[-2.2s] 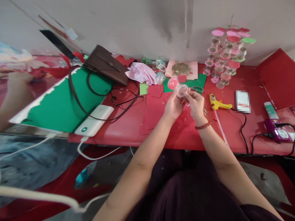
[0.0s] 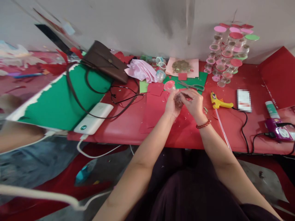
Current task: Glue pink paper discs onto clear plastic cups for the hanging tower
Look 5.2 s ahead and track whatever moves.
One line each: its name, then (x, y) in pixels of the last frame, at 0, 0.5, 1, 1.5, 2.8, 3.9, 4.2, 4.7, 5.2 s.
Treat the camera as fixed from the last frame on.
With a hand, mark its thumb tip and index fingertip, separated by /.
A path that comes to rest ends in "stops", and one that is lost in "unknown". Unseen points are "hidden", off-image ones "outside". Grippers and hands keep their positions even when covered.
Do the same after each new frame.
left hand: (178, 88)/(178, 94) (179, 89)/(179, 95) (177, 88)/(177, 95) (179, 90)/(178, 95) (176, 88)/(176, 94) (171, 85)/(178, 94) (175, 86)/(180, 94) (177, 87)/(180, 96) (177, 88)/(180, 95)
right hand: (182, 95)/(178, 94) (184, 96)/(179, 96) (181, 95)/(177, 94) (182, 97)/(179, 97) (181, 96)/(177, 94) (187, 89)/(184, 91) (180, 93)/(178, 91) (182, 95)/(178, 94) (183, 96)/(179, 94)

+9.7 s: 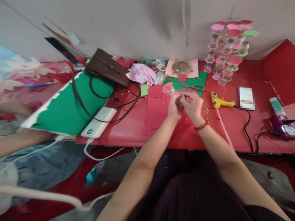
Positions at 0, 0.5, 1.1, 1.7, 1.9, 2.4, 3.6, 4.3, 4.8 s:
left hand: (178, 91)/(177, 97) (175, 91)/(175, 97) (176, 91)/(175, 96) (177, 91)/(178, 97) (175, 89)/(178, 97) (169, 85)/(177, 95) (176, 87)/(179, 92) (178, 89)/(180, 94) (178, 89)/(180, 94)
right hand: (182, 97)/(178, 96) (181, 96)/(177, 94) (181, 96)/(177, 96) (184, 94)/(181, 93) (191, 89)/(187, 90) (191, 87)/(190, 91) (178, 95)/(175, 95) (183, 97)/(177, 95) (181, 97)/(177, 95)

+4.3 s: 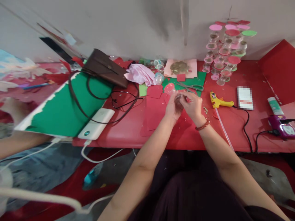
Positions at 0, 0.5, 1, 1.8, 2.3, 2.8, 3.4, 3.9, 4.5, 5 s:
string of clear plastic cups with a pink paper disc: (173, 93) (173, 92) (176, 94) (174, 93) (177, 90) (171, 92) (172, 93) (171, 93) (166, 93) (170, 92)
left hand: (177, 90)/(179, 94) (177, 90)/(179, 94) (176, 88)/(180, 95) (173, 88)/(178, 92) (177, 85)/(183, 89) (173, 84)/(179, 93) (183, 90)/(182, 94) (170, 85)/(175, 94) (163, 83)/(172, 93) (173, 85)/(179, 95)
right hand: (182, 97)/(177, 95) (180, 97)/(176, 96) (189, 90)/(186, 91) (185, 90)/(183, 90) (183, 93)/(182, 94) (181, 96)/(178, 100) (179, 97)/(180, 100) (179, 99)/(181, 103) (181, 96)/(179, 95) (182, 96)/(180, 99)

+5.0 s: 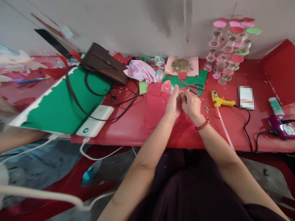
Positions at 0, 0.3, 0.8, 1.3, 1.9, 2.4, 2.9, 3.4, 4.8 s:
left hand: (175, 83)/(181, 93) (169, 81)/(179, 92) (165, 82)/(179, 87) (168, 81)/(180, 87) (181, 85)/(186, 89) (170, 82)/(183, 89) (164, 84)/(179, 86) (168, 83)/(180, 89) (164, 81)/(180, 83)
right hand: (183, 95)/(181, 97) (188, 89)/(186, 96) (183, 93)/(180, 95) (180, 95)/(178, 97) (183, 95)/(185, 101) (182, 95)/(180, 97) (181, 93)/(178, 95) (181, 94)/(180, 95) (187, 86)/(187, 91)

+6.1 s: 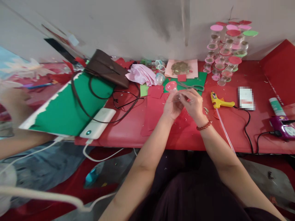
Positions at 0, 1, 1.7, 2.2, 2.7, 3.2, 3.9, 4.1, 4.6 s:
string of clear plastic cups with a pink paper disc: (175, 92) (174, 93) (174, 92) (175, 92) (175, 93) (178, 90) (184, 87) (181, 93) (179, 94)
left hand: (176, 89)/(178, 93) (175, 88)/(179, 93) (177, 89)/(179, 93) (177, 89)/(179, 94) (170, 88)/(177, 93) (172, 83)/(181, 92) (184, 92)/(178, 88) (187, 94)/(181, 85) (189, 99)/(182, 89)
right hand: (181, 95)/(177, 95) (181, 95)/(177, 94) (181, 95)/(177, 95) (184, 94)/(180, 94) (198, 82)/(193, 91) (183, 93)/(182, 92) (191, 86)/(190, 90) (185, 89)/(186, 94) (186, 89)/(189, 99)

